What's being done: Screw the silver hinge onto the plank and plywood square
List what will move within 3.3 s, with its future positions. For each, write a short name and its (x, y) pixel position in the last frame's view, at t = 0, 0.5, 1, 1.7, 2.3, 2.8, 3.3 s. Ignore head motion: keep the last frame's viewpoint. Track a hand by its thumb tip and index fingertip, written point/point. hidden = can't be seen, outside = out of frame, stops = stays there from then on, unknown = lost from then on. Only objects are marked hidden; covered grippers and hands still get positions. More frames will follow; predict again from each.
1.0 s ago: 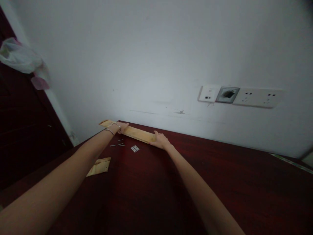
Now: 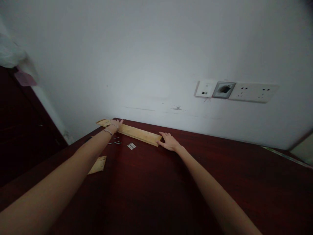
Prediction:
right hand: (157, 141)/(160, 132) (179, 140)/(182, 136) (195, 155)/(199, 150) (197, 158)/(198, 152) (198, 159)/(198, 152) unknown

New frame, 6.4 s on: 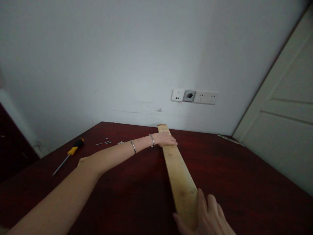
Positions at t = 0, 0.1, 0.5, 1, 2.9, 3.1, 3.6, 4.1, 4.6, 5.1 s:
long wooden plank: (175, 164) (176, 166) (172, 164) (172, 163) (170, 154) stops
small plywood square: (83, 160) (83, 160) (83, 160) (83, 160) (83, 160) (83, 160) (90, 162) (105, 150) (151, 139) (158, 142)
left hand: (164, 145)/(176, 146) (168, 145)/(179, 148) (167, 146)/(176, 149) (168, 145)/(176, 149) (98, 152)/(102, 145) (85, 168)/(91, 154) (82, 173)/(86, 164) (96, 158)/(101, 150) (145, 145)/(148, 136) (151, 148)/(154, 140)

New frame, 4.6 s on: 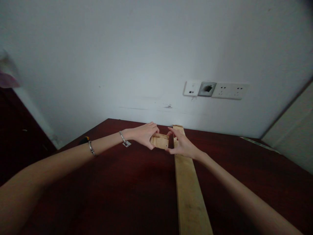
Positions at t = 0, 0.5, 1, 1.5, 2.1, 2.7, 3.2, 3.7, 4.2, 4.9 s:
small plywood square: (160, 142) (168, 146) (166, 154) stops
left hand: (152, 148)/(156, 137) (160, 151)/(163, 141) (158, 161)/(161, 151) (159, 161)/(162, 152) (160, 162)/(163, 152) (161, 164)/(164, 151) (156, 142)/(158, 135) (130, 143)/(124, 145) (130, 146)/(124, 147) (129, 145)/(124, 145)
right hand: (167, 150)/(166, 128) (175, 154)/(174, 133) (172, 164)/(171, 143) (182, 147)/(179, 140) (182, 149)/(179, 143) (183, 149)/(179, 143) (181, 147)/(178, 142) (163, 140)/(159, 136) (166, 143)/(162, 139) (166, 143)/(162, 139)

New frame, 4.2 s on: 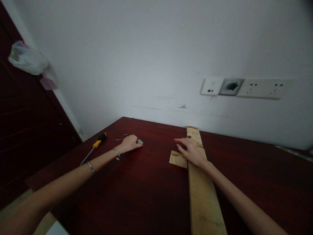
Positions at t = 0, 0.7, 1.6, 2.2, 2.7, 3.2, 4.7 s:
silver hinge: (140, 142) (140, 142) (183, 131) (190, 136) stops
left hand: (142, 145)/(136, 145) (141, 144)/(137, 143) (180, 136)/(184, 129) (185, 142)/(189, 134) (187, 144)/(191, 132) (185, 143)/(188, 135) (187, 145)/(192, 128)
right hand: (178, 145)/(174, 141) (179, 145)/(174, 140) (190, 135)/(187, 132) (189, 137)/(189, 135) (188, 138)/(189, 136) stops

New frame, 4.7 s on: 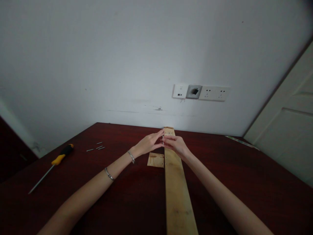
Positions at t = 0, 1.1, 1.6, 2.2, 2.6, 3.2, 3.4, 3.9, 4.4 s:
left hand: (163, 146)/(165, 130) (163, 142)/(164, 131) (164, 137)/(165, 136) (162, 134)/(161, 135) (164, 137)/(162, 137) (163, 136)/(164, 137) (165, 136)/(165, 137) (164, 149)/(166, 131) (163, 146)/(166, 134)
right hand: (162, 140)/(163, 139) (166, 136)/(167, 135) (164, 136)/(165, 135) (172, 128)/(172, 129) (170, 130)/(170, 130) (164, 136)/(164, 137) (164, 138)/(165, 140) stops

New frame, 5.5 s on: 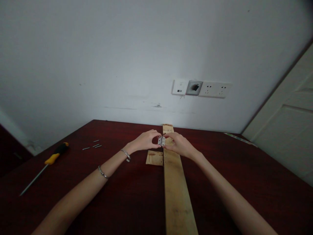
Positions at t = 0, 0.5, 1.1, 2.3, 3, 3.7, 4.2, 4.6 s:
silver hinge: (161, 141) (162, 155) (164, 157) stops
left hand: (161, 147)/(164, 139) (162, 161)/(160, 153) (162, 164)/(161, 155) (162, 165)/(161, 157) stops
right hand: (164, 146)/(162, 138) (165, 160)/(164, 154) (166, 163)/(165, 154) stops

